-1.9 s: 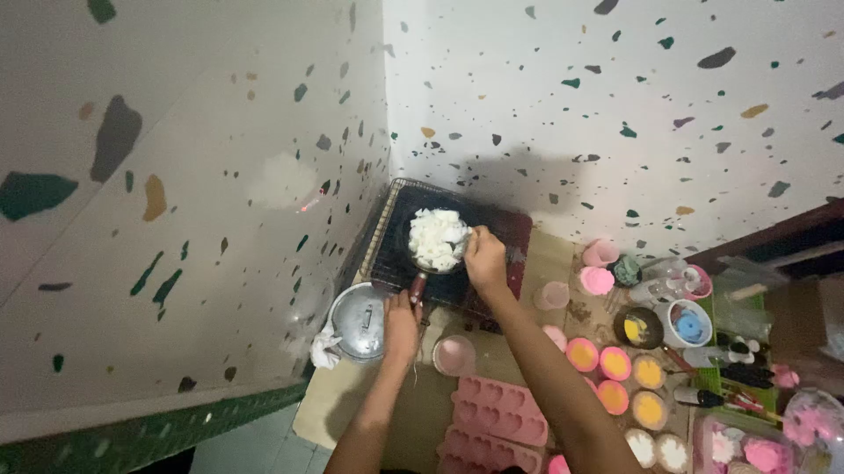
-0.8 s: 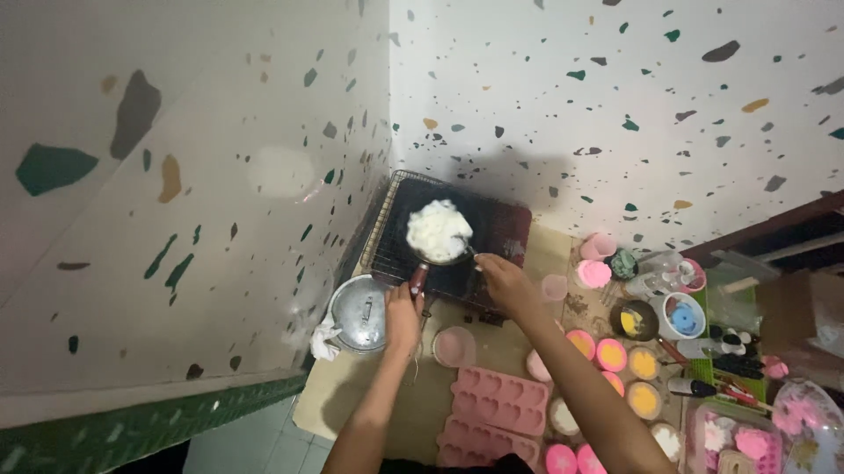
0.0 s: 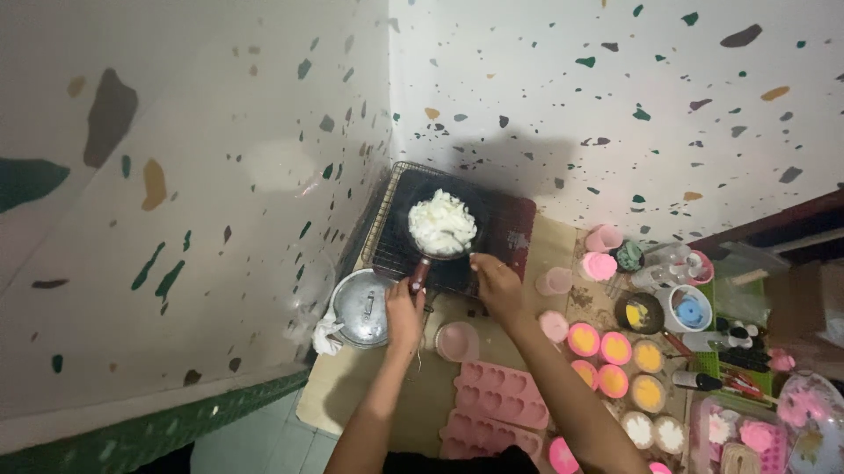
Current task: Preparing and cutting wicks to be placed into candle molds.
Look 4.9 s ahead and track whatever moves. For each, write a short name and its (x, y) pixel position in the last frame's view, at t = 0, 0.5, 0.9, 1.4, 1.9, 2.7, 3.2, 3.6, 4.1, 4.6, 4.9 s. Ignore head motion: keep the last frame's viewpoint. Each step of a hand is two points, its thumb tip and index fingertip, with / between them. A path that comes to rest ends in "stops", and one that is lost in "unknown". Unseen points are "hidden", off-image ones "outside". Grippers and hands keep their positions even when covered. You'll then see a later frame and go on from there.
metal spoon: (462, 246) (474, 244) (474, 232) (490, 244) (584, 346) outside stops
bundle of cream wick string: hidden outside outside outside outside outside outside outside outside (589, 473) outside
left hand: (420, 292)/(409, 279) (420, 290)/(408, 280) (421, 290)/(409, 285) (424, 289)/(411, 284) (422, 359)/(405, 339) unknown
right hand: (480, 264)/(477, 257) (485, 272)/(481, 262) (484, 262)/(480, 251) (488, 274)/(484, 261) (608, 343)/(592, 340) (602, 418)/(600, 417) (688, 473)/outside outside outside outside outside

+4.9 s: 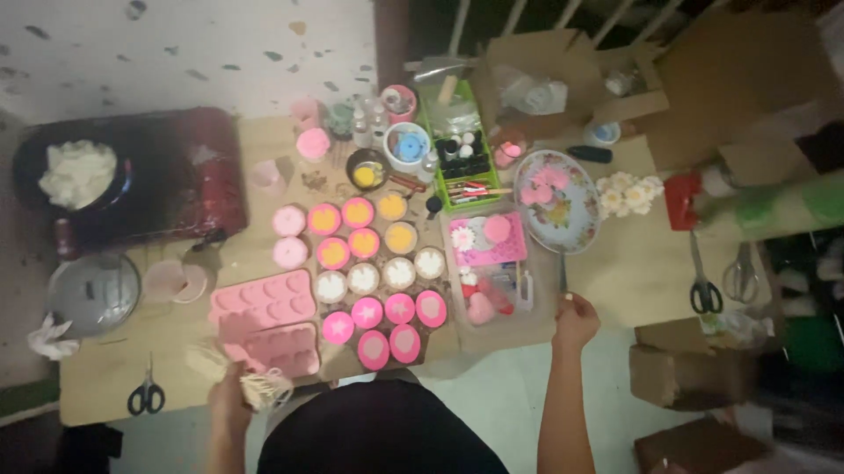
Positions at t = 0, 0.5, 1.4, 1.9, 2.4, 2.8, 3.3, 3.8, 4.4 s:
bundle of cream wick string: (237, 373) (266, 368) (28, 431) (28, 431) (28, 431) (108, 389) outside outside outside
black-handled scissors: (146, 388) (146, 388) (257, 345) (258, 367) (304, 393) (349, 384) (342, 350) (314, 378) (341, 360)
thin long stick: (563, 283) hidden hidden (175, 446) stops
left hand: (239, 366)/(248, 370) (280, 355)/(283, 344) (268, 355)/(240, 340) (258, 365)/(251, 363) (314, 367)/(321, 355) (292, 340)/(262, 324) (239, 294)/(266, 270) (202, 285)/(243, 255) (245, 318)/(258, 262)
right hand: (563, 299)/(567, 294) (602, 357)/(608, 354) (463, 373)/(462, 372) (330, 377)/(332, 372) (310, 405)/(298, 396) (354, 392)/(351, 389) (336, 350)/(342, 335) (324, 352)/(350, 335) (348, 343)/(368, 337)

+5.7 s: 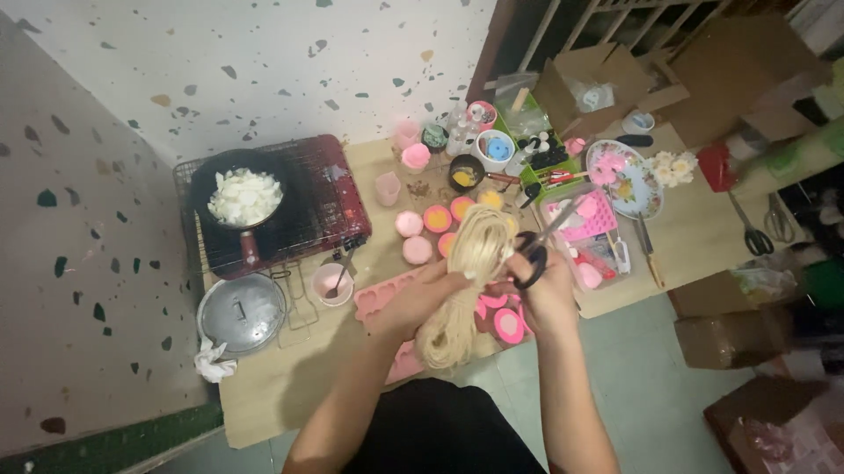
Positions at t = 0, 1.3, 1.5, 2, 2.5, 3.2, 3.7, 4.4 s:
bundle of cream wick string: (466, 283) (446, 268) (447, 268) (435, 267) (446, 270) (455, 280) (460, 289) (450, 337)
black-handled scissors: (541, 242) (529, 289) (518, 295) (557, 286) (503, 290) (510, 281) (520, 282) (507, 300)
left hand: (462, 273)/(476, 267) (440, 255)/(473, 248) (423, 246)/(468, 247) (414, 243)/(458, 243) (429, 248)/(468, 247) (465, 305)/(453, 252) (466, 311)/(456, 261) (439, 362)/(439, 306)
right hand: (513, 257)/(518, 245) (486, 308)/(493, 288) (490, 295)/(509, 282) (544, 288)/(549, 280) (484, 290)/(496, 281) (494, 291)/(500, 281) (493, 298)/(504, 278) (496, 306)/(508, 306)

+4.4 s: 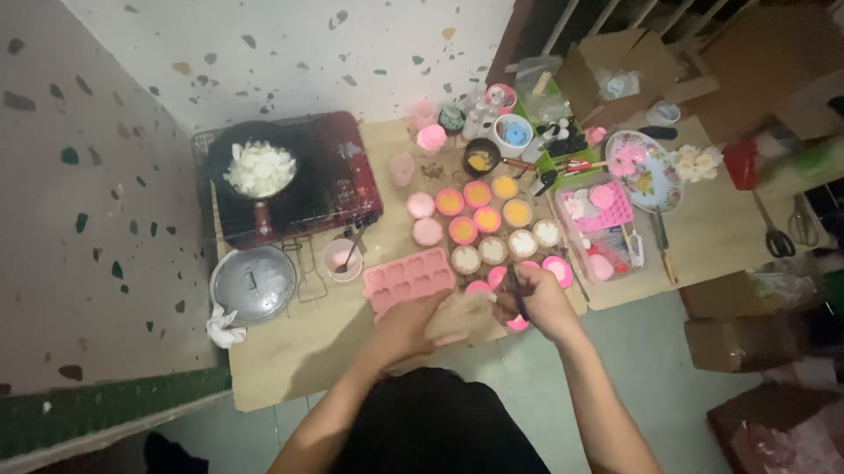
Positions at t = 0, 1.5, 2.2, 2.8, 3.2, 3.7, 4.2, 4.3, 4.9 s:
bundle of cream wick string: (455, 317) (316, 333) stops
black-handled scissors: (514, 287) (451, 286) (437, 311) (435, 314) (434, 316) (431, 319) (442, 331) (451, 332) (481, 341)
left hand: (442, 343)/(446, 289) (423, 293)/(425, 287) (413, 282)/(417, 275) (415, 285)/(410, 278) (414, 287)/(410, 280) (406, 285)/(411, 279) (398, 314)/(410, 298) (390, 321)/(395, 305) (403, 276)/(408, 256)
right hand: (503, 292)/(515, 292) (434, 287)/(447, 284) (423, 318)/(441, 340) (421, 321)/(436, 341) (421, 323)/(434, 344) (425, 326)/(436, 350) (428, 339)/(443, 355) (445, 342)/(456, 351) (470, 354)/(484, 355)

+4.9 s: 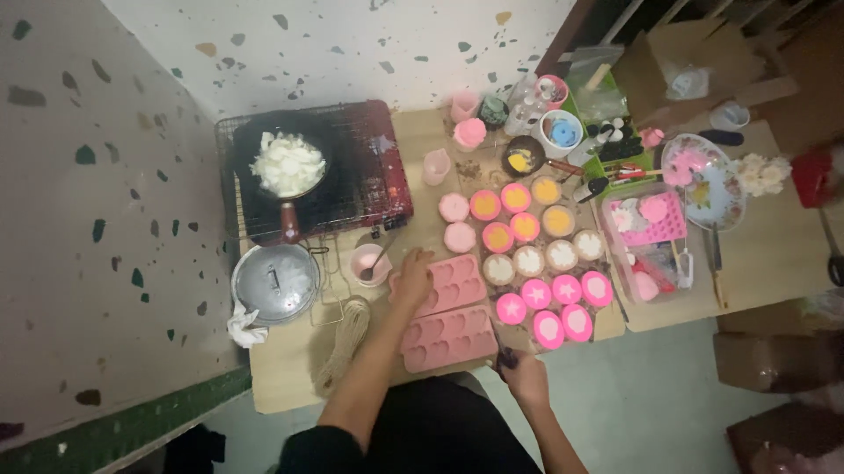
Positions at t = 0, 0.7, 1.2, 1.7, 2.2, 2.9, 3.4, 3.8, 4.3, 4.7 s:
black-handled scissors: (502, 349) (468, 339) (467, 329) (461, 327) (480, 328) (479, 318) (480, 319) (483, 321) (487, 339) (483, 327)
left hand: (425, 274)/(432, 253) (388, 328)/(382, 322) (383, 325)/(378, 322) (325, 317)/(321, 315) (434, 290)/(437, 287) (440, 288)/(448, 288) (439, 286)/(445, 280) (444, 293)/(459, 279) (427, 254)/(431, 237) (431, 252)/(425, 229)
right hand: (490, 361)/(504, 363) (462, 349)/(478, 353) (458, 343)/(476, 351) (454, 340)/(473, 344) (472, 339)/(484, 342) (473, 333)/(488, 338) (474, 334)/(494, 341) (478, 336)/(495, 345) (478, 344)/(492, 359) (477, 331)/(494, 347)

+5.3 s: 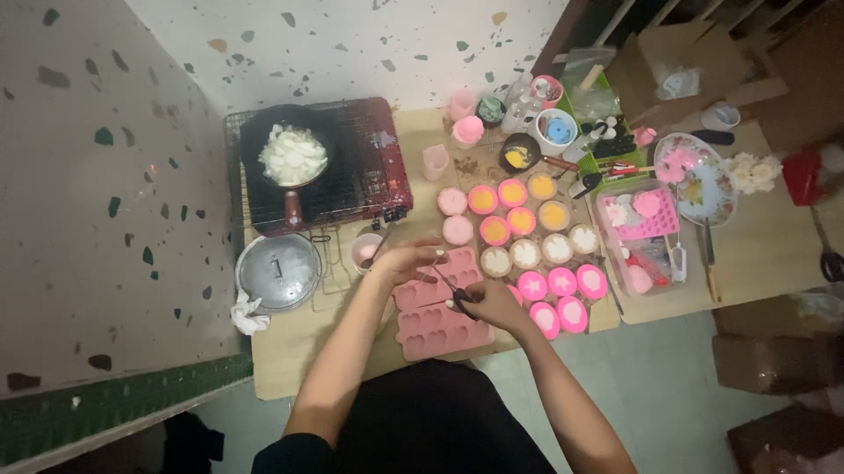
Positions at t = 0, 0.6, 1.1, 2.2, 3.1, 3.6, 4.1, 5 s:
left hand: (436, 253)/(441, 242) (434, 255)/(441, 247) (422, 254)/(432, 246) (427, 276)/(444, 259) (429, 253)/(427, 233) (432, 253)/(435, 243) (419, 251)/(427, 242) (417, 278)/(437, 268)
right hand: (452, 306)/(475, 313) (451, 306)/(474, 313) (454, 307)/(476, 317) (457, 302)/(468, 315) (456, 308)/(465, 314) (442, 306)/(466, 314) (445, 306)/(464, 317) (447, 308)/(460, 320)

